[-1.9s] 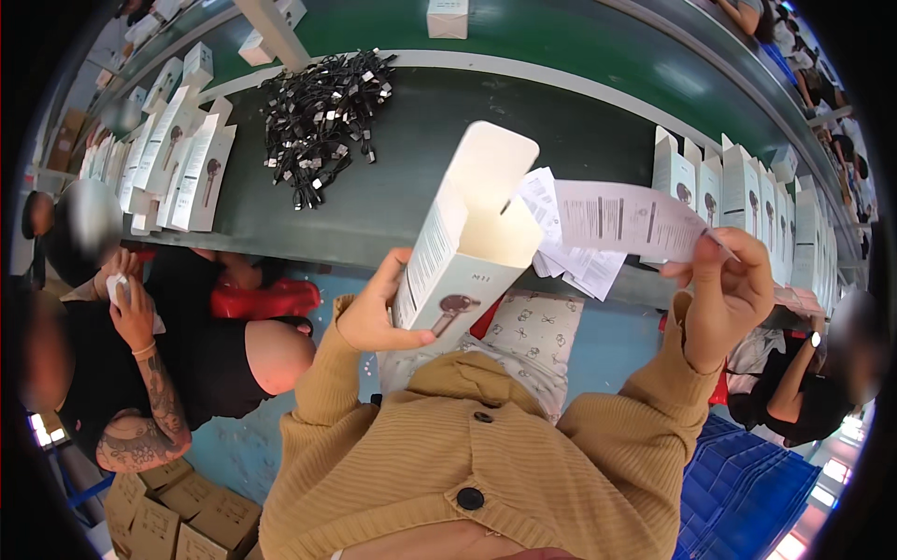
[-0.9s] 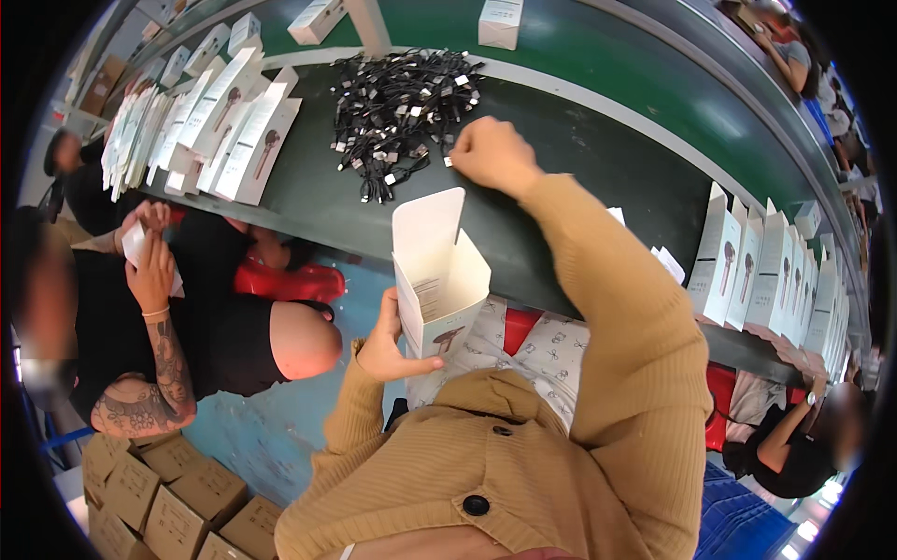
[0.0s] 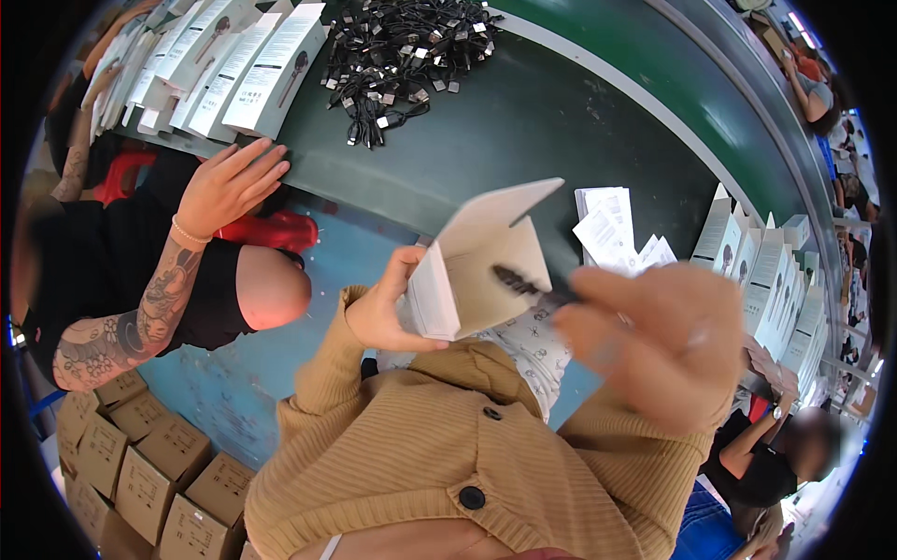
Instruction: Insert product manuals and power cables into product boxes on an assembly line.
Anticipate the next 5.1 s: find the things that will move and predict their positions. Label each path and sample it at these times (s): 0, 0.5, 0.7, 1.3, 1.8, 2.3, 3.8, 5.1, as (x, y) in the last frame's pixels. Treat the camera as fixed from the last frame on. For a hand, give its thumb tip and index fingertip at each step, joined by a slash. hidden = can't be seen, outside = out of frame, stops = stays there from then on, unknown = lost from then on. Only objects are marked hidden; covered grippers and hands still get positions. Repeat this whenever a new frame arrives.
white product box: (476, 269) (568, 214) (712, 234) (751, 276) stops
white product box: (276, 73) (276, 73) (276, 73) (271, 66) (286, 76) (451, 161) (466, 225) (533, 260)
folded paper manual: hidden hidden hidden (604, 239) (604, 239) (603, 247) (457, 226) hidden
left hand: (441, 349)/(435, 255) (548, 362)/(539, 226) (571, 334)/(577, 216) (267, 103)/(224, 81) (302, 143)/(244, 124) (423, 242)/(391, 171) (447, 325)/(435, 234) (489, 348)/(480, 257)
right hand: (593, 326)/(591, 305) (563, 356)/(622, 289) (681, 326)/(734, 286) (605, 279)/(631, 243) (602, 275)/(609, 258) (600, 269)/(607, 257) (575, 115)/(583, 67) (562, 345)/(581, 273)

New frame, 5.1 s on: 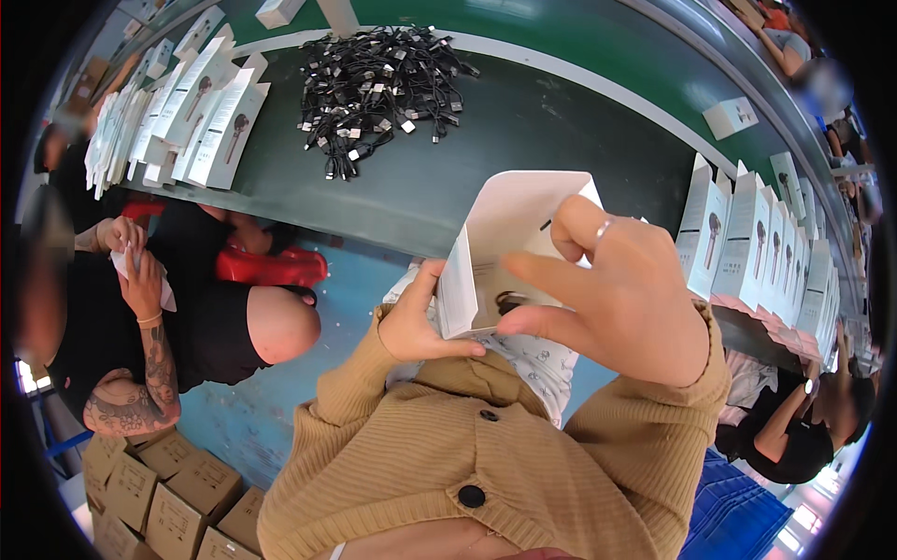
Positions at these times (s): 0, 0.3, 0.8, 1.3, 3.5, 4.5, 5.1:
white product box: (505, 259) (519, 233) (539, 230) (563, 265) hidden hidden hidden
white product box: hidden hidden hidden (303, 113) (502, 251) (397, 240) (400, 230)
folded paper manual: hidden hidden hidden hidden (608, 229) (400, 248) (402, 236)
black USB cable: (510, 301) (522, 301) (542, 300) (565, 300) hidden hidden hidden
left hand: (479, 351)/(462, 265) (510, 340)/(498, 257) (526, 309)/(509, 234) (542, 375)/(568, 260) (433, 344)/(442, 251) (392, 336)/(384, 252) (399, 322)/(385, 242)
right hand: (519, 331)/(527, 259) (594, 325)/(610, 256) (549, 324)/(579, 271) (527, 359)/(598, 282) (659, 248)/(657, 221) (461, 114)/(477, 103) (475, 136)/(481, 119)

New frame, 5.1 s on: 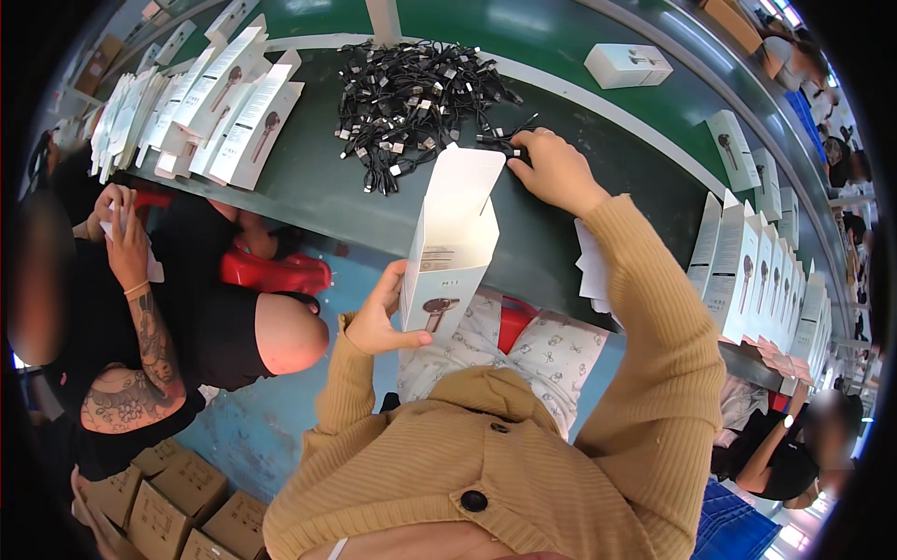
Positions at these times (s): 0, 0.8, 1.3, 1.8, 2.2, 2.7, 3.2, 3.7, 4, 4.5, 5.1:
white product box: (448, 255) (517, 275) (586, 261) (792, 324) (808, 303) (835, 315) hidden hidden hidden hidden hidden
white product box: hidden hidden (314, 130) (314, 130) (314, 130) (314, 130) (314, 130) (314, 130) (314, 130) (314, 130) (433, 183)
folded paper manual: hidden hidden hidden (568, 309) (553, 290) (547, 285) (547, 299) (524, 314) (572, 344) (604, 330) (685, 275)
folded paper manual: hidden (467, 259) (467, 259) (493, 248) (479, 238) (473, 242) (517, 233) (538, 242) (550, 249) (561, 243) (561, 243)
black USB cable: (513, 148) (538, 303) hidden hidden hidden hidden hidden hidden hidden hidden hidden
left hand: (432, 342)/(420, 262) (476, 357)/(476, 271) (535, 352)/(521, 272) (545, 364)/(552, 286) (534, 332)/(535, 275) (551, 325)/(548, 260) (546, 290)/(552, 246) (528, 280)/(533, 246) (533, 275)/(543, 254) (461, 204)/(449, 159) (435, 294)/(379, 203)
right hand: (513, 164)/(518, 148) (575, 317)/(575, 285) (521, 333)/(583, 267) (762, 324)/(804, 303) (811, 292)/(824, 283) (763, 408)/(780, 388) (588, 375)/(605, 339) (550, 328)/(552, 313) (588, 338)/(594, 332) (595, 341)/(601, 334) (660, 299)/(663, 279)

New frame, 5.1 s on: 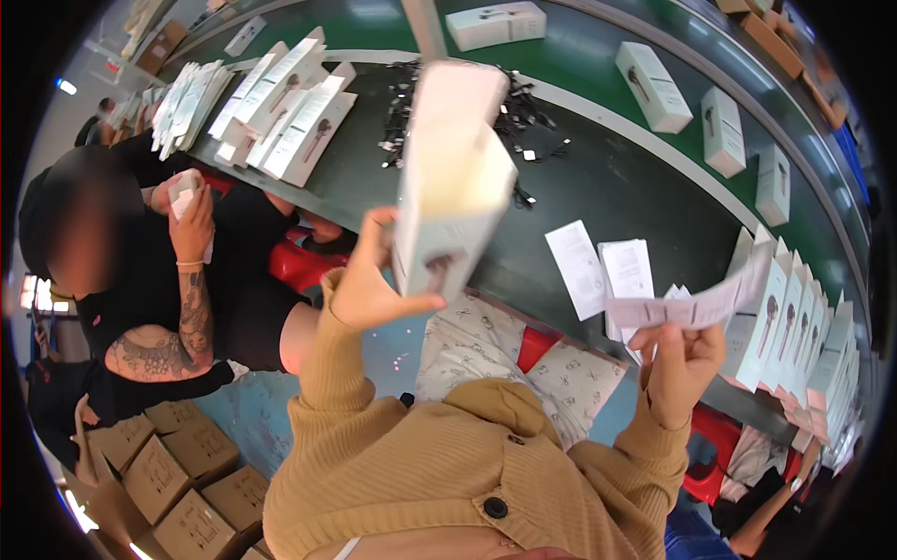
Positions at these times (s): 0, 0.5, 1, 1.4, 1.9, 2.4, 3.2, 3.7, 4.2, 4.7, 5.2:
white product box: (448, 196) (531, 284) (498, 286) (494, 301) (566, 313) (743, 306) hidden hidden hidden hidden hidden
white product box: hidden hidden hidden hidden hidden hidden (342, 124) (330, 142) (537, 278) (535, 304) (499, 299)
folded paper manual: (690, 302) (626, 265) hidden hidden hidden hidden hidden hidden hidden hidden hidden
folded paper manual: (576, 269) (576, 269) (576, 269) (576, 269) (576, 269) (576, 269) (576, 269) (553, 294) (661, 280) (599, 292) hidden
black USB cable: (521, 195) (521, 195) (521, 195) (537, 171) (553, 350) hidden hidden hidden hidden hidden hidden
left hand: (443, 298)/(403, 210) (495, 364)/(488, 275) (479, 368)/(463, 287) (485, 372)/(458, 294) (528, 399)/(522, 302) (642, 406)/(660, 291) (390, 158)/(349, 120) (338, 180)/(294, 149) (489, 351)/(495, 259) (489, 376)/(504, 286) (472, 375)/(477, 290)
right hand: (660, 325)/(667, 305) (602, 291)/(606, 272) (554, 181)/(563, 169) (558, 189)/(559, 173) (620, 384)/(598, 346) (679, 401)/(735, 378) (617, 359)/(634, 327) (573, 337)/(567, 315) (702, 315)/(705, 294) (606, 294)/(604, 278) (572, 163)/(564, 144)

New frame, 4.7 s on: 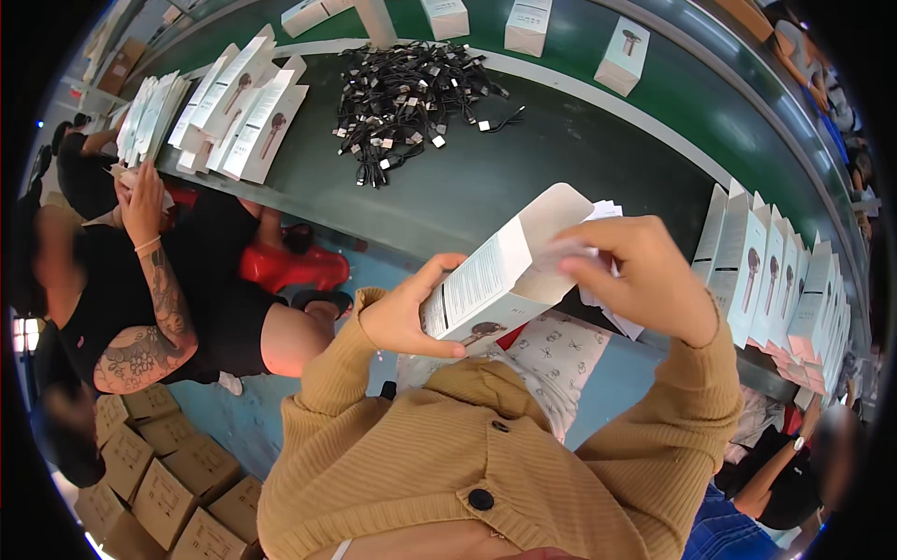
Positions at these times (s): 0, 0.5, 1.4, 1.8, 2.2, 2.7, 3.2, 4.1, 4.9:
white product box: (502, 276) (465, 274) (520, 241) (775, 256) (813, 285) hidden hidden hidden hidden
white product box: (268, 129) (268, 129) (268, 129) (268, 129) (268, 129) (274, 110) (287, 129) (526, 268) (481, 282)
folded paper manual: hidden hidden hidden (605, 252) (605, 252) (600, 247) (647, 253) (665, 233) hidden
left hand: (462, 355)/(470, 261) (446, 356)/(443, 269) (512, 359)/(511, 259) (598, 285)/(607, 195) (329, 131)/(299, 100) (287, 142)/(261, 114) (301, 164)/(261, 137) (488, 342)/(481, 253) (464, 356)/(454, 275)
right hand: (573, 257)/(570, 241) (531, 131)/(522, 113) (589, 381)/(615, 320) (749, 337)/(788, 305) (793, 313)/(819, 302) (595, 317)/(601, 277) (675, 273)/(674, 260) (709, 281)/(712, 268) (543, 208)/(550, 182)

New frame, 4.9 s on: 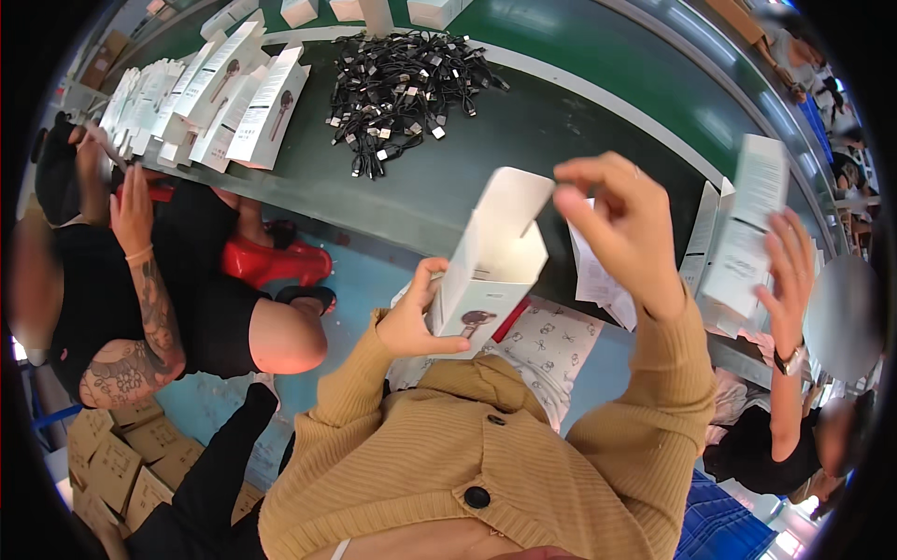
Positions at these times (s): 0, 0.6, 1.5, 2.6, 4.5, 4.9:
white product box: (486, 273) (390, 239) (495, 309) (754, 260) stops
white product box: hidden (673, 213) (673, 213) (673, 213) (656, 194) (680, 288)
left hand: (465, 348)/(453, 266) (420, 321)/(391, 248) (476, 358)/(450, 279) (719, 298)/(692, 256) (678, 194)/(667, 113) (700, 292)/(701, 185)
right hand: (557, 201)/(564, 175) (413, 135)/(422, 124) (569, 374)/(574, 363) (764, 309)/(790, 309) (676, 354)/(694, 347) (679, 341)/(691, 311)

